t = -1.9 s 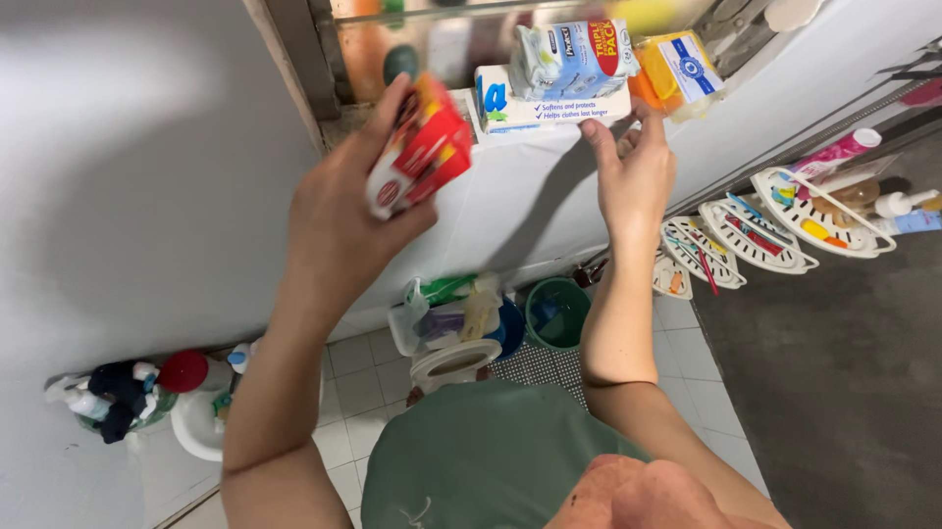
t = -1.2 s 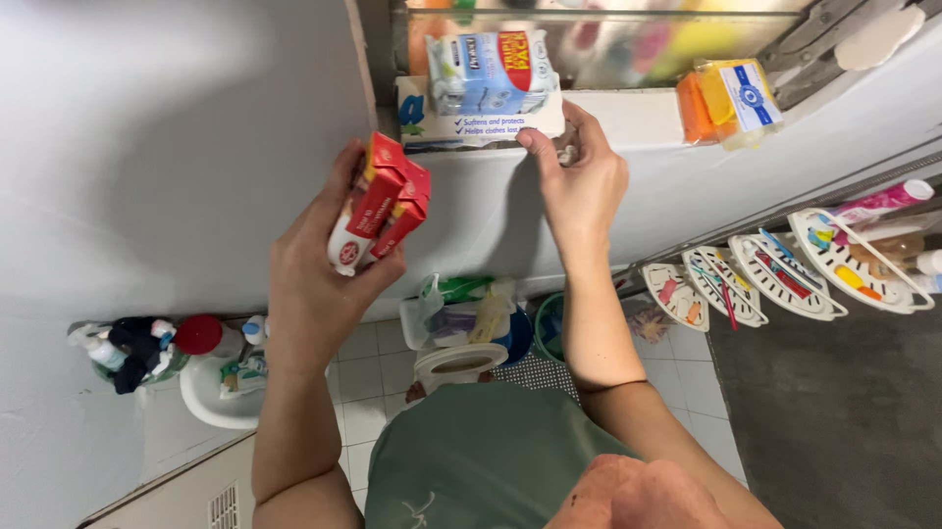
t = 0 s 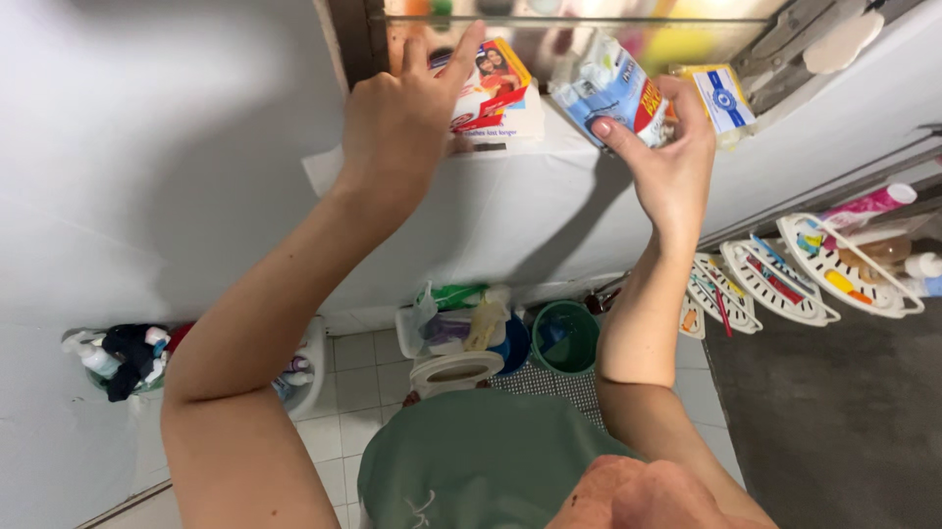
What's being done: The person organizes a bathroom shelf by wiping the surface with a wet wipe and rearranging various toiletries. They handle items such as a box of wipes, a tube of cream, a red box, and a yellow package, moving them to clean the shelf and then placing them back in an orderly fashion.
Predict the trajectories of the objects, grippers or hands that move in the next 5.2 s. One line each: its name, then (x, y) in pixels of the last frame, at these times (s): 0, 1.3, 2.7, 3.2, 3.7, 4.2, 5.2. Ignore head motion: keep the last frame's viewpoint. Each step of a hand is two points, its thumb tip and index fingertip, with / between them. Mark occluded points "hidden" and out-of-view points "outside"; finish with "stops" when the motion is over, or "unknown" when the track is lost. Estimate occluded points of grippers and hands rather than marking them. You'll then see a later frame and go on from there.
red and white soap boxes: (483, 85) (449, 101) stops
light blue triple pack: (612, 97) (437, 40) stops
yellow soap in clear package: (718, 100) (718, 100) (725, 102) (598, 94) (544, 85) (546, 86) (557, 54)
orange soap bar: (676, 106) (676, 106) (688, 108) (558, 100) (516, 110) (518, 117) (523, 104)
crumpled dirty wipe: (670, 129) (559, 99) hidden hidden (575, 155) hidden hidden
white wet wipe: (322, 170) (425, 152) (645, 210) (443, 206) (471, 204) (508, 175) (493, 169)
left hand: (455, 141)/(472, 22) (424, 117)/(411, 73) (663, 193)/(680, 117) (452, 171)/(373, 122) (503, 166)/(457, 123) (529, 137)/(516, 100) (532, 137)/(499, 111)
right hand: (596, 125)/(643, 85) (506, 102)/(543, 75) (682, 129)/(777, 77) (574, 118)/(626, 69) (521, 143)/(566, 59) (557, 131)/(545, 64) outside/(613, 28)

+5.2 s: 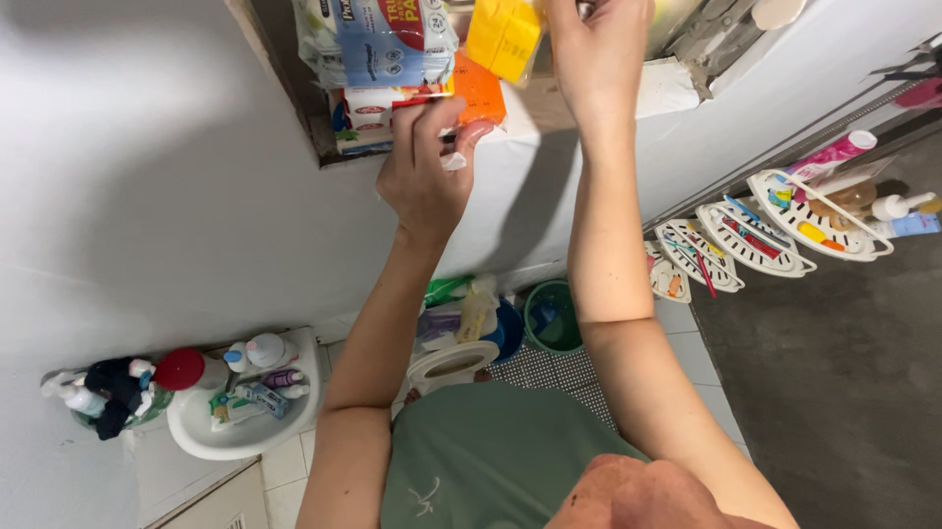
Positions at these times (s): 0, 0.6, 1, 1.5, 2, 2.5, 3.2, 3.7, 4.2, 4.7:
yellow soap in clear package: (505, 35) (470, 38) (481, 53) stops
orange soap bar: (477, 91) (467, 100) (496, 89) stops
crumpled dirty wipe: hidden (521, 92) (582, 77) (649, 75) (710, 74) (699, 97) (611, 156) (596, 197) (588, 210) (568, 226)
white wet wipe: (453, 160) (448, 149) (449, 156) (453, 168) (509, 217) (532, 266) (611, 244) (655, 196) (620, 211) (632, 141)
left hand: (489, 124)/(451, 100) (481, 112)/(446, 87) (494, 120)/(447, 96) (500, 131)/(455, 109) (563, 185)/(525, 159) (563, 175)/(576, 167) (608, 157)/(604, 152) (600, 189)/(611, 185) (610, 211)/(580, 220) (587, 215)/(553, 241)
right hand: outside/(558, 3) (471, 76)/(484, 59) (538, 58)/(549, 41) (645, 87)/(642, 57) (683, 97)/(679, 70) (689, 132)/(671, 87) (599, 237)/(597, 234) (675, 209)/(654, 196) (621, 217)/(611, 191) (623, 152)/(647, 124)

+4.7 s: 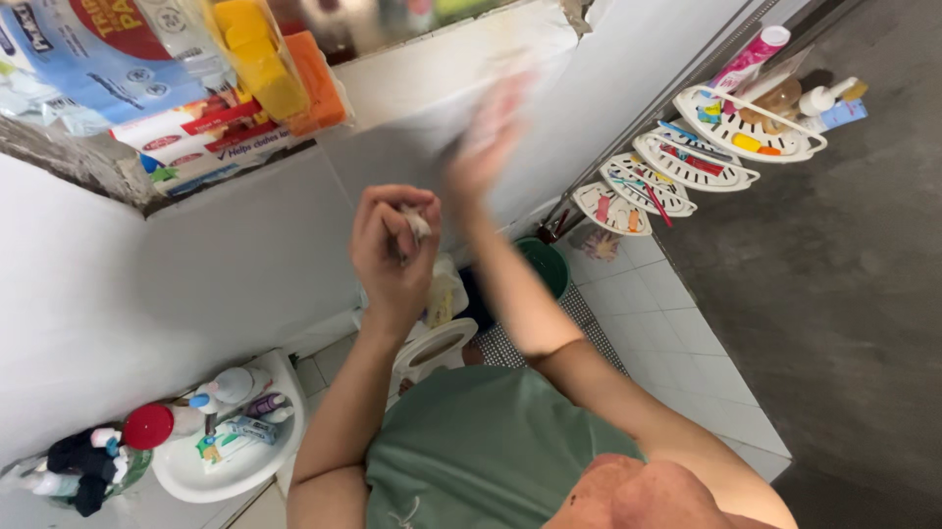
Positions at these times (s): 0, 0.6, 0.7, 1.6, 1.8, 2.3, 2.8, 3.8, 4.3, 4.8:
crumpled dirty wipe: (417, 223) (421, 253) (372, 255) (330, 278) (348, 294) (350, 320) (419, 275) (417, 264) (445, 229) (514, 234)
white wet wipe: (497, 106) (413, 157) (531, 105) (510, 103) (267, 245) (277, 231) (422, 180) (630, 88) (602, 26) (505, 96)
left hand: (435, 207)/(404, 244) (430, 240)/(405, 262) (387, 235)/(367, 267) (340, 245)/(326, 291) (349, 266)/(327, 305) (350, 306)/(335, 307) (431, 255)/(399, 287) (443, 249)/(419, 276) (463, 215)/(435, 239) (531, 220)/(495, 239)
right hand: (491, 120)/(509, 84) (439, 149)/(470, 112) (509, 111)/(547, 85) (455, 135)/(477, 93) (338, 230)/(340, 194) (301, 237)/(320, 207) (437, 188)/(459, 174) (604, 99)/(630, 88) (570, 64)/(604, 19) unknown

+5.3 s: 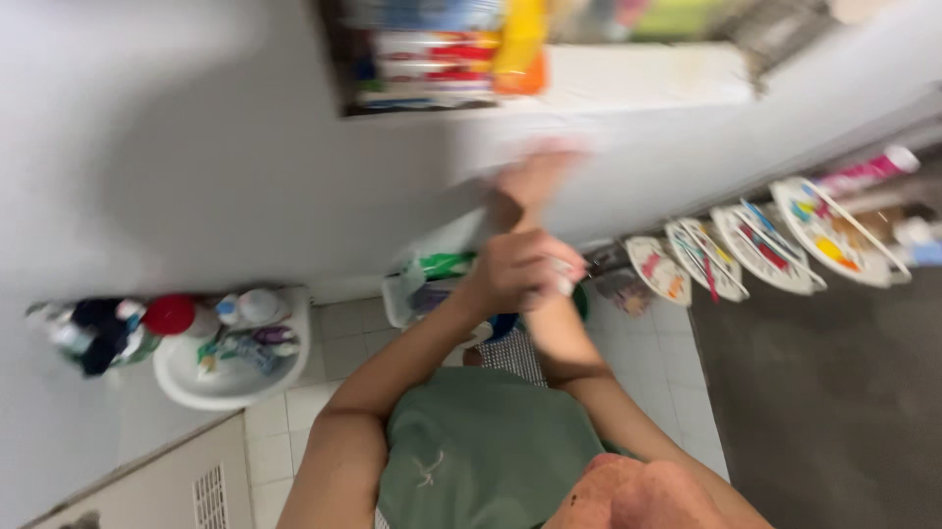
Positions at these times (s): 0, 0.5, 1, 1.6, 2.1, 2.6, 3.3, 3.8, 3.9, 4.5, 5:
crumpled dirty wipe: (559, 276) (448, 281) (454, 285) (428, 318) (411, 271) (443, 275) (410, 254) hidden hidden hidden hidden
white wet wipe: (542, 150) (360, 115) (357, 142) (354, 205) (393, 204) (481, 176) (632, 186) (516, 286) (506, 275) (494, 274) (572, 280)
clear plastic container of sachets: (439, 282) (439, 282) (439, 282) (439, 282) (439, 282) (439, 282) (439, 282) (474, 267) (470, 269) (456, 272) (490, 273)
left hand: (569, 275)/(550, 282) (467, 265)/(434, 289) (468, 265)/(431, 293) (429, 300)/(418, 308) (421, 251)/(394, 280) (448, 253)/(424, 277) (421, 251)/(411, 259) (421, 275)/(411, 260) (425, 274)/(411, 267) (417, 270)/(421, 278) (440, 291)/(437, 278)
right hand: (559, 167)/(604, 152) (313, 169)/(329, 123) (330, 177)/(333, 141) (362, 238)/(340, 196) (426, 209)/(444, 181) (449, 196)/(479, 180) (582, 197)/(621, 194) (509, 258)/(504, 273) (489, 260)/(504, 262) (485, 256)/(483, 262) (558, 267)/(563, 271)

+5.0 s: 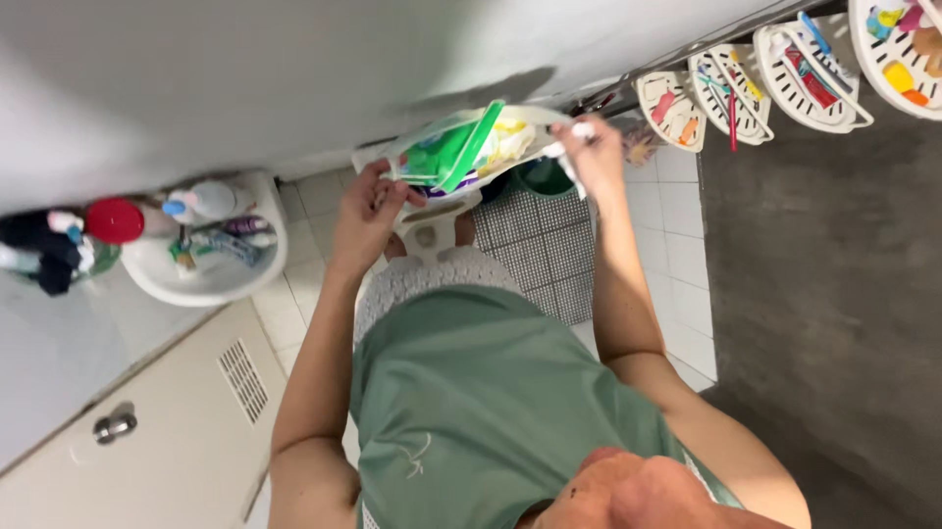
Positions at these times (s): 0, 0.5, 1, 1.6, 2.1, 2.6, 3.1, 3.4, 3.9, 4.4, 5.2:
white wet wipe: (574, 147) (512, 171) (480, 168) (319, 276) (310, 252) (303, 232) (244, 259) (303, 239) (754, 238) (898, 261) (909, 111)
clear plastic container of sachets: (468, 150) (450, 171) (454, 183) (437, 158) stops
open blue and white carton: (230, 245) (230, 245) (230, 245) (230, 245) (242, 250) (224, 280) (150, 319) (154, 328) (941, 387) outside hidden
mint green and white bottle: hidden hidden hidden (246, 288) (244, 259) (251, 257) (210, 324) (234, 336) (690, 322) (890, 300) (897, 197)
left hand: (402, 183)/(396, 161) (407, 182)/(395, 176) (407, 212)/(395, 197) (254, 293)/(250, 297) (266, 243)/(245, 265) (243, 265)/(240, 273) (209, 297)/(197, 288) (249, 307)/(221, 275) (717, 263)/(731, 176) outside (747, 210)/(759, 146)
right hand: (558, 129)/(564, 134) (499, 154)/(510, 156) (457, 177)/(483, 154) (302, 301)/(311, 268) (267, 265)/(258, 237) (282, 256)/(280, 244) (240, 277)/(243, 266) (269, 241)/(283, 229) (743, 219)/(722, 192) (925, 231)/(871, 217) outside/(913, 25)

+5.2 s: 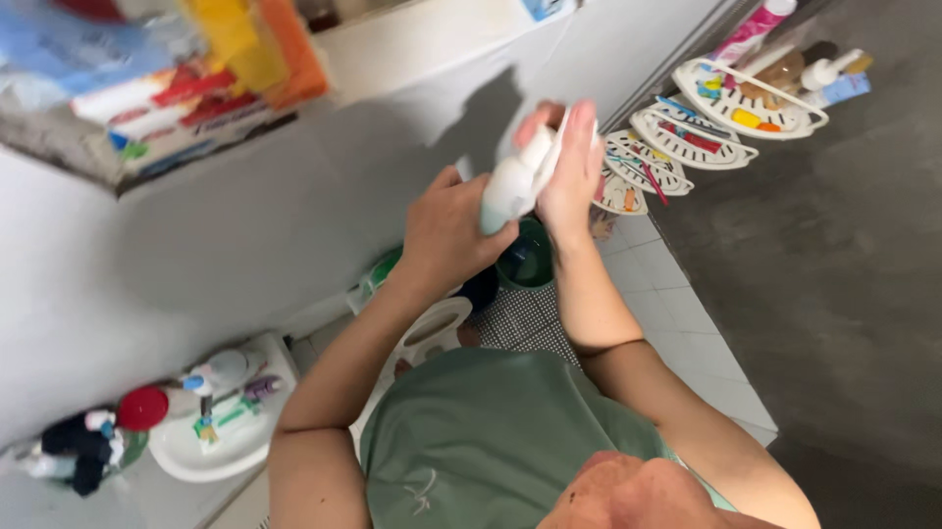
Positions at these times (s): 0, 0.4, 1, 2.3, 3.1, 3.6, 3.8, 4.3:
white wet wipe: (567, 144) (472, 175) (482, 188) (510, 173) (526, 201) (383, 361) (353, 396) (344, 411)
mint green and white bottle: (515, 185) (453, 228) (455, 239) (542, 51) (503, 20) hidden hidden hidden
left hand: (517, 227)/(507, 189) (475, 248)/(455, 220) (477, 251)/(451, 231) (543, 94)/(494, 24) (496, 22)/(481, 1) (346, 349)/(340, 337) (298, 432)/(292, 435) (268, 444)/(244, 433)
right hand: (586, 108)/(542, 105) (443, 176)/(434, 171) (457, 151)/(451, 186) (535, 143)/(505, 106) (558, 174)/(519, 160) (367, 353)/(364, 352) (346, 399)/(344, 387) (338, 407)/(338, 401)

